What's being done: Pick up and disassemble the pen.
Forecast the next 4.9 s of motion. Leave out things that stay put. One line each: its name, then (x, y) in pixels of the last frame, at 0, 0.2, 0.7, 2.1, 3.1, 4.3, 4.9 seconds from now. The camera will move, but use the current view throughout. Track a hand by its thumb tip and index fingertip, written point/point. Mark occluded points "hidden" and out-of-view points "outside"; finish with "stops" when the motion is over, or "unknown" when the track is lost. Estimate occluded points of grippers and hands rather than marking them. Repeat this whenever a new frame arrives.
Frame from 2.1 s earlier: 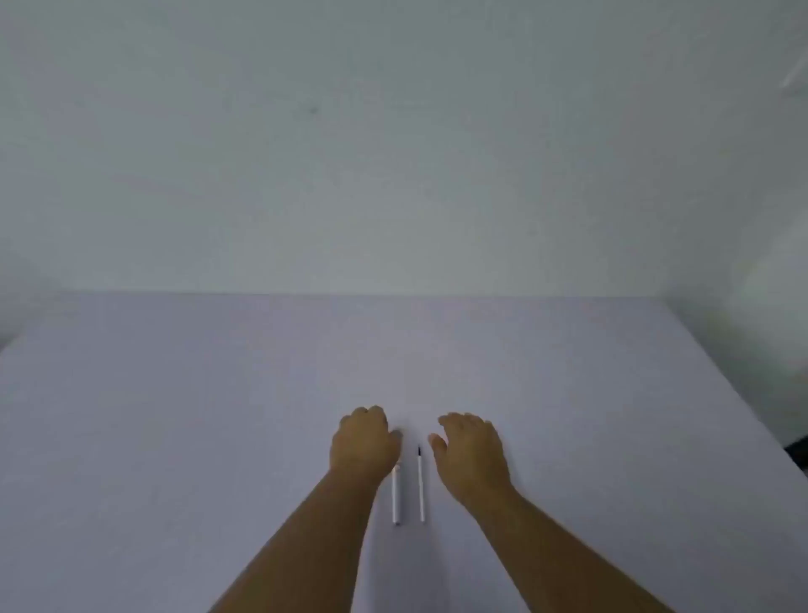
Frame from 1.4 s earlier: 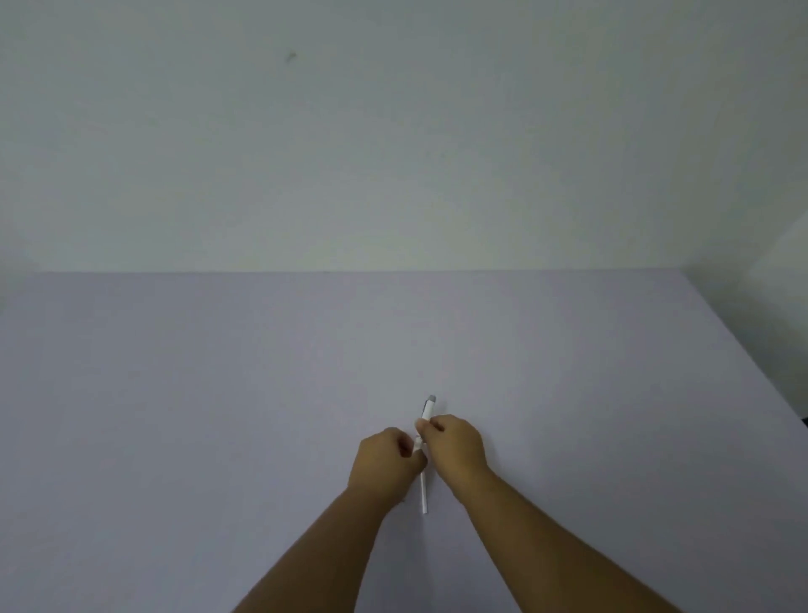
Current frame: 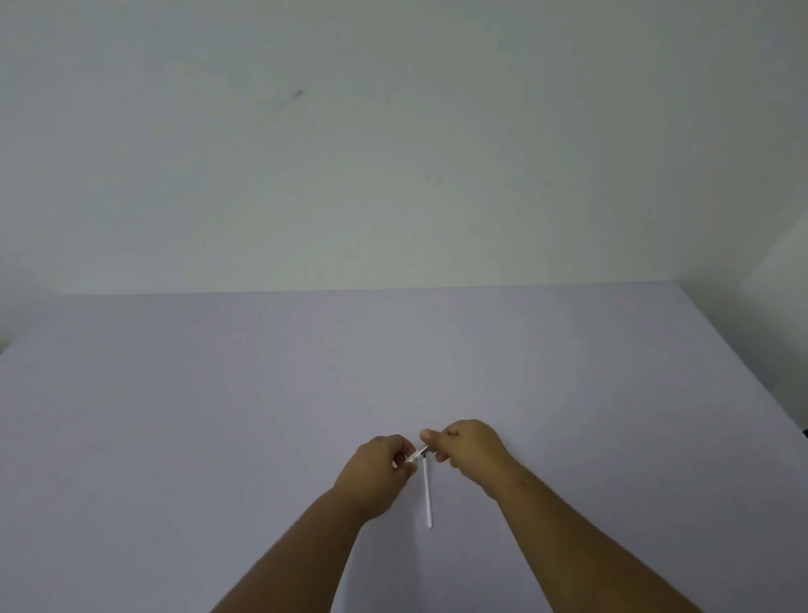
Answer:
white pen barrel: (410, 459) (414, 453) (417, 454) (425, 440) (407, 444) (425, 453) (406, 469)
silver pen tip section: (423, 450) (428, 444) (434, 452) (453, 431) (490, 416) (468, 476) (468, 476)
clear refill with dark ink: hidden hidden hidden hidden (424, 427) (460, 430) (486, 482)
left hand: (412, 454)/(412, 454) (409, 448)/(419, 457) (417, 444)/(419, 453) (422, 428)/(427, 428) (401, 440)/(421, 435) (420, 453)/(436, 444) (406, 465)/(409, 459)
right hand: (423, 426)/(431, 454) (430, 431)/(429, 439) (430, 439)/(434, 449) (438, 436)/(438, 427) (484, 423)/(482, 420) (475, 411)/(470, 415) (474, 452)/(487, 458)

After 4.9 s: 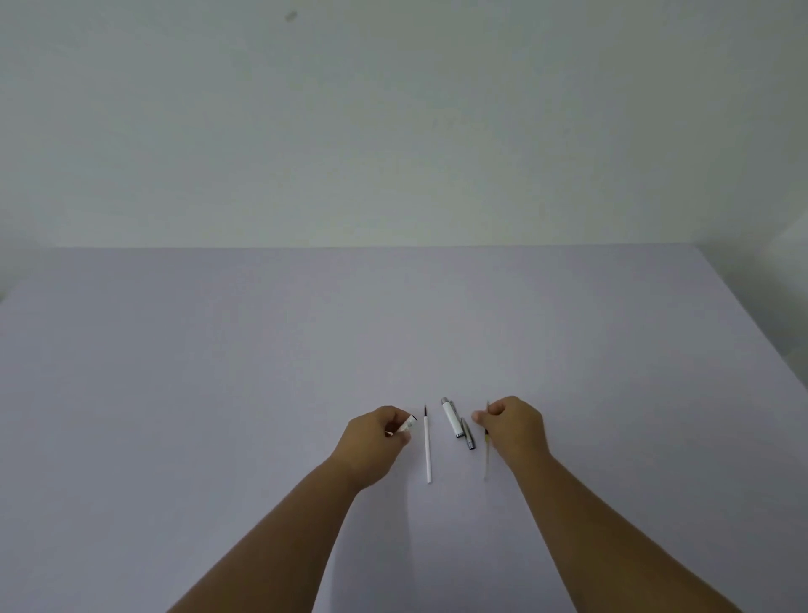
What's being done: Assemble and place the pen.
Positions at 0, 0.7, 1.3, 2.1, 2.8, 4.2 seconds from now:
white pen barrel: (405, 426) (386, 420) (405, 425) (423, 423) (410, 422) (423, 419)
silver pen tip section: (468, 435) hidden hidden hidden (463, 429) (442, 407)
white pen refill: (427, 445) (411, 424) (446, 389) (445, 404) (426, 402) hidden
left hand: (405, 423)/(409, 417) (387, 422)/(388, 420) (406, 429)/(411, 424) (423, 423)/(427, 420) (415, 421)/(426, 406) (424, 421)/(427, 417)
right hand: (475, 412)/(487, 418) (429, 437)/(427, 450) (455, 378)/(452, 388) (443, 400)/(442, 412) (462, 428)/(475, 430) (436, 396)/(445, 407)

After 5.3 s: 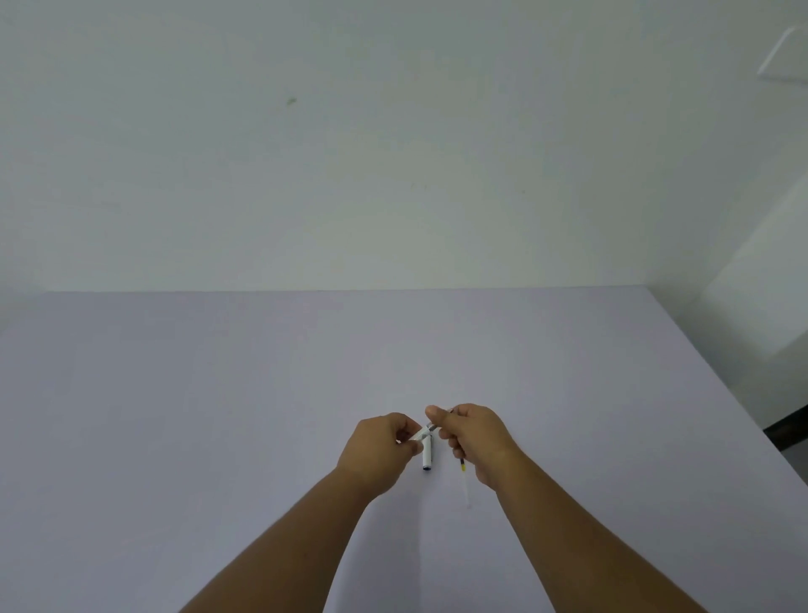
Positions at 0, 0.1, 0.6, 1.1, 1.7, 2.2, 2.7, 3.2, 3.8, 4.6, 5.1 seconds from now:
white pen barrel: (417, 436) (417, 435) (418, 435) (417, 433) (409, 432) (389, 454) (394, 453) (399, 462) (398, 470) (408, 473) (408, 474)
white pen cap with clip: (427, 452) (427, 452) (427, 452) (427, 452) (427, 452) (421, 436) (428, 376) (414, 406) (402, 420) (409, 422) (408, 423)
silver pen tip section: (434, 425) (434, 424) (434, 424) (432, 421) (422, 415) (396, 409) (407, 414) hidden hidden hidden hidden
clear refill with dark ink: (463, 469) (463, 469) (463, 469) (463, 469) (463, 469) (463, 469) (463, 469) (463, 469) (462, 466) (445, 459) (441, 459)
left hand: (416, 436)/(417, 432) (415, 435)/(417, 430) (417, 435)/(417, 429) (415, 434)/(414, 430) (409, 432)/(408, 430) (397, 435)/(393, 434) (402, 442)/(401, 440) (409, 444)/(407, 444) (403, 452)/(400, 449) (415, 453)/(404, 452) (415, 454)/(402, 451)
right hand: (427, 407)/(434, 425) (426, 404)/(432, 421) (427, 405)/(430, 425) (429, 407)/(430, 419) (430, 401)/(426, 409) (413, 444)/(432, 434) (432, 376)/(428, 375) (417, 404)/(411, 409) (465, 444)/(471, 449) (438, 452)/(448, 463) (434, 449)/(445, 459)

